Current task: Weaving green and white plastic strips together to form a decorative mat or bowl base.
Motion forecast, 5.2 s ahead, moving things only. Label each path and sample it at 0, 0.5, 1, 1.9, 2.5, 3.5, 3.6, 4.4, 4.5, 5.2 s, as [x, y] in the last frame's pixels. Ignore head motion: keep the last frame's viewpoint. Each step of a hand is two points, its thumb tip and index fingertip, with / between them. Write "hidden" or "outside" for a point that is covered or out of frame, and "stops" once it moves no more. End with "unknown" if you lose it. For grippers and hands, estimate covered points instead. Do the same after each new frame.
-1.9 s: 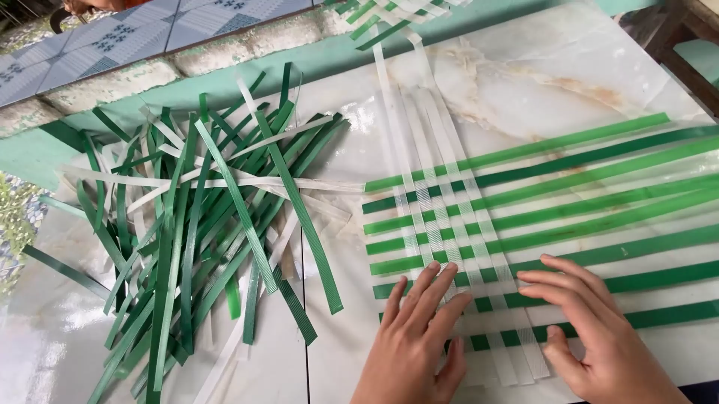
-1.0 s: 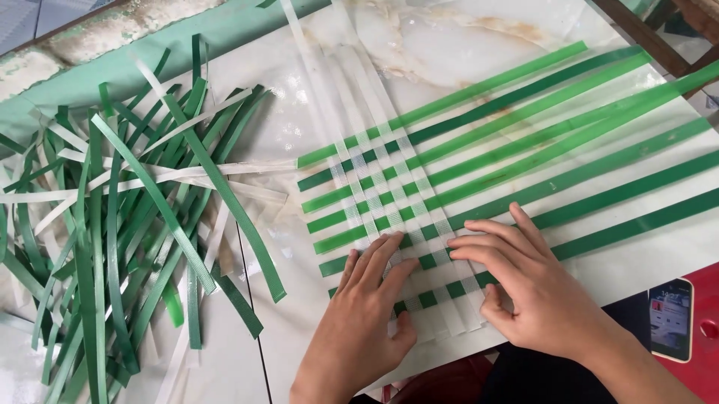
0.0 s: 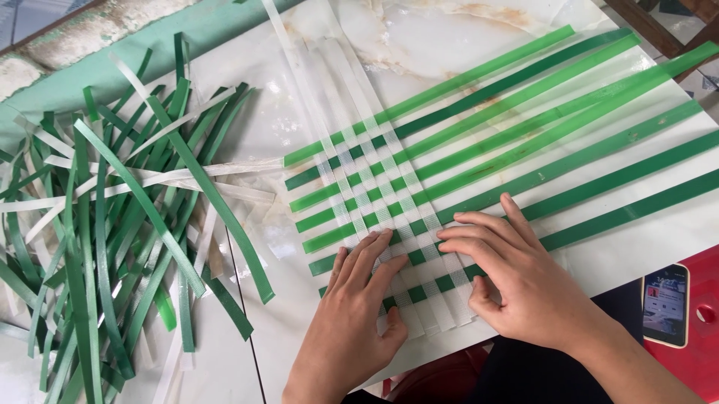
green plastic strip: [216, 199] [216, 199] [216, 199] [216, 199] [216, 199] [216, 199] [216, 199] [216, 199] [216, 199] [415, 162]
left hand: [388, 314]/[407, 261] [385, 322]/[401, 266] [397, 307]/[377, 263] [392, 294]/[364, 254] [393, 194]/[363, 154] [388, 195]/[360, 162] [388, 195]/[360, 160] [266, 234]/[192, 217] [266, 239]/[195, 216] unknown
right hand: [480, 275]/[442, 251] [477, 289]/[453, 260] [471, 284]/[451, 253] [474, 272]/[453, 241] [412, 173]/[407, 129] [407, 168]/[405, 138] [406, 166]/[407, 139] [401, 168]/[406, 132] [403, 162]/[406, 132] [470, 140]/[412, 159]

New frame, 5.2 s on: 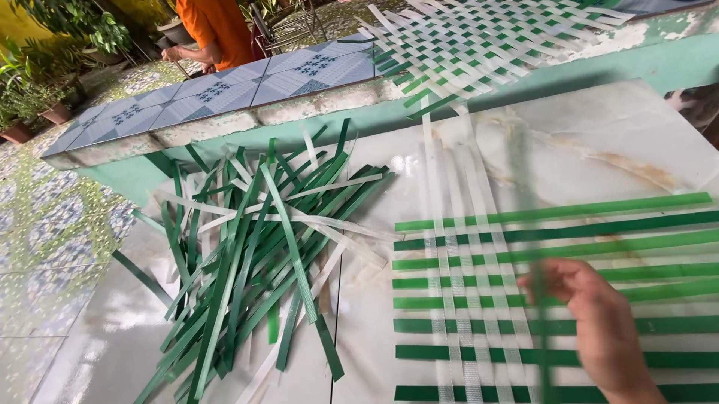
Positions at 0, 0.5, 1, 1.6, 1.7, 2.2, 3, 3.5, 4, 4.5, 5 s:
green plastic strip: [537, 281] [627, 108] [531, 185] [546, 184] [547, 186] [562, 139] [595, 145] [573, 79] [587, 130] [600, 173] [603, 168]
right hand: [600, 281]/[531, 276] [629, 147]/[614, 139] [516, 183]/[515, 197] [524, 190]/[535, 203] [524, 189]/[535, 202] [601, 116]/[624, 129] [548, 151]/[594, 165] [655, 88]/[661, 137] unknown

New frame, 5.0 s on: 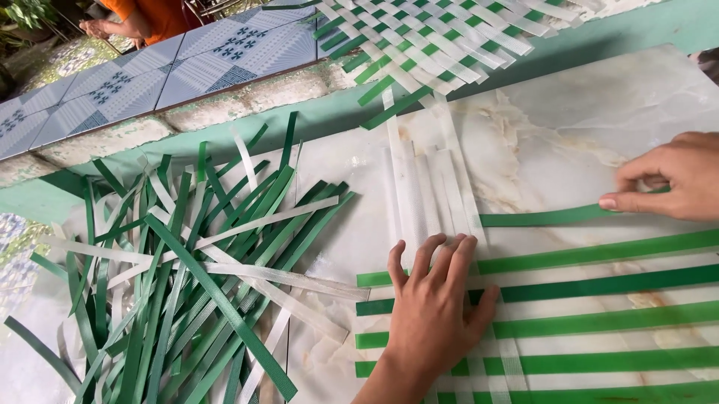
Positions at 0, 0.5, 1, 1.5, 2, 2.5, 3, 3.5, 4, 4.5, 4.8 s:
green plastic strip: [640, 199] [624, 183] [602, 194] [614, 203] [628, 209] [658, 200] [659, 205] [665, 216] [655, 210] [628, 198] [629, 201]
left hand: [490, 285]/[472, 245] [492, 285]/[482, 249] [491, 286]/[468, 247] [489, 287]/[468, 264] [496, 283]/[461, 232] [462, 228]/[428, 186] [446, 183]/[437, 185] [428, 197]/[452, 195] [428, 200]/[440, 191] [404, 203]/[404, 192] [403, 199]/[399, 188]
right hand: [604, 202]/[652, 204] [515, 200]/[570, 218] [499, 210]/[527, 217] [490, 220]/[501, 203] [469, 222]/[489, 193] [466, 218]/[488, 200] [467, 217]/[486, 201] [518, 204]/[508, 186] [501, 214]/[516, 196] [498, 212]/[515, 194] [498, 215]/[519, 191]

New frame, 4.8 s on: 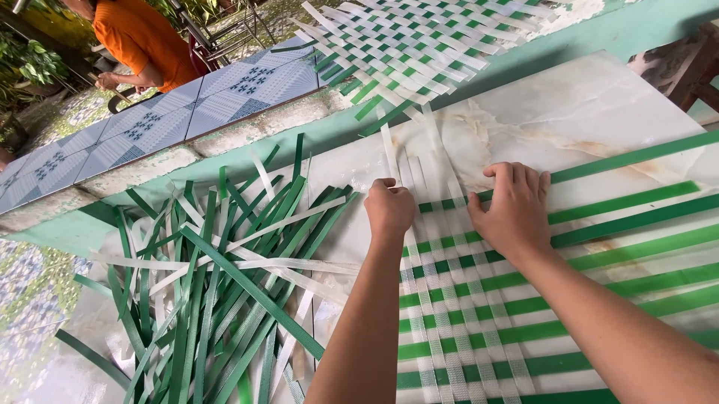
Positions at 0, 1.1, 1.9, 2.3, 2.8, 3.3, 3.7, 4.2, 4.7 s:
green plastic strip: [571, 174] [562, 176] [542, 175] [535, 175] [530, 176] [532, 173] [531, 173] [515, 204] [507, 196]
left hand: [397, 193]/[393, 187] [401, 198]/[407, 194] [390, 203]/[405, 193] [370, 199]/[371, 189] [387, 200]/[386, 198] [382, 194]/[385, 198] [382, 203]/[385, 201] [458, 239]/[408, 207] [451, 237]/[394, 224]
right hand: [475, 198]/[489, 178] [475, 198]/[492, 177] [481, 198]/[490, 175] [475, 194]/[491, 174] [475, 197]/[481, 191] [487, 196]/[472, 196] [494, 188]/[487, 177] [482, 190]/[474, 181] [475, 198]/[472, 185]

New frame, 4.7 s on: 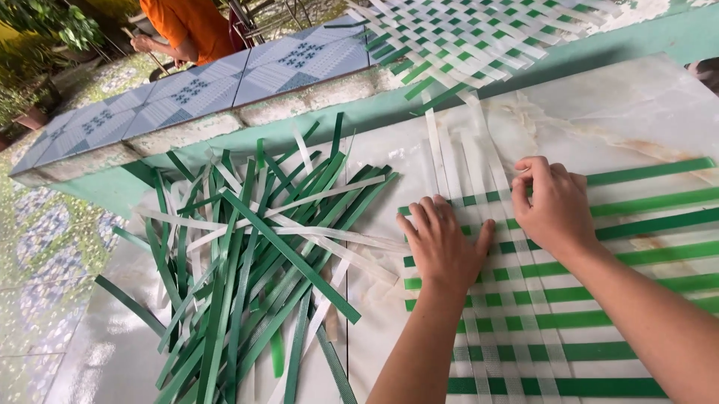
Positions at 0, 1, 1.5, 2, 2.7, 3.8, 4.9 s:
green plastic strip: [556, 185] [557, 196] [561, 199] [556, 196] [572, 210] stops
partly woven green and white mat: [501, 286] [505, 290] [510, 292] [510, 292] [513, 294] [514, 301] [513, 308]
left hand: [493, 222]/[435, 205] [473, 220]/[432, 214] [483, 227]/[440, 213] [485, 230]/[446, 215] [481, 226]/[448, 221] [465, 219]/[451, 225] outside
right hand: [521, 186]/[518, 173] [522, 182]/[520, 180] [523, 184]/[527, 179] [524, 197]/[521, 185] [519, 262]/[533, 208] [519, 256]/[531, 228] [524, 267]/[536, 232]

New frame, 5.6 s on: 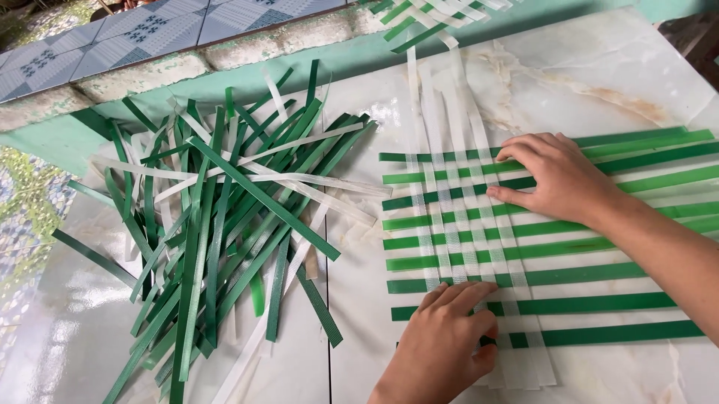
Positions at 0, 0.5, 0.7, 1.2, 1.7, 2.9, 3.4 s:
left hand: [485, 345]/[487, 343] [482, 342]/[484, 342] [482, 342]/[482, 343] [483, 342]/[483, 339] [482, 342]/[491, 326] [492, 305]/[495, 317] [471, 174]/[431, 147]
right hand: [491, 196]/[501, 163] [489, 192]/[494, 159] [489, 186]/[492, 151] [492, 179]/[492, 143] [562, 290]/[546, 224] [558, 317]/[537, 267] [498, 170]/[501, 131]

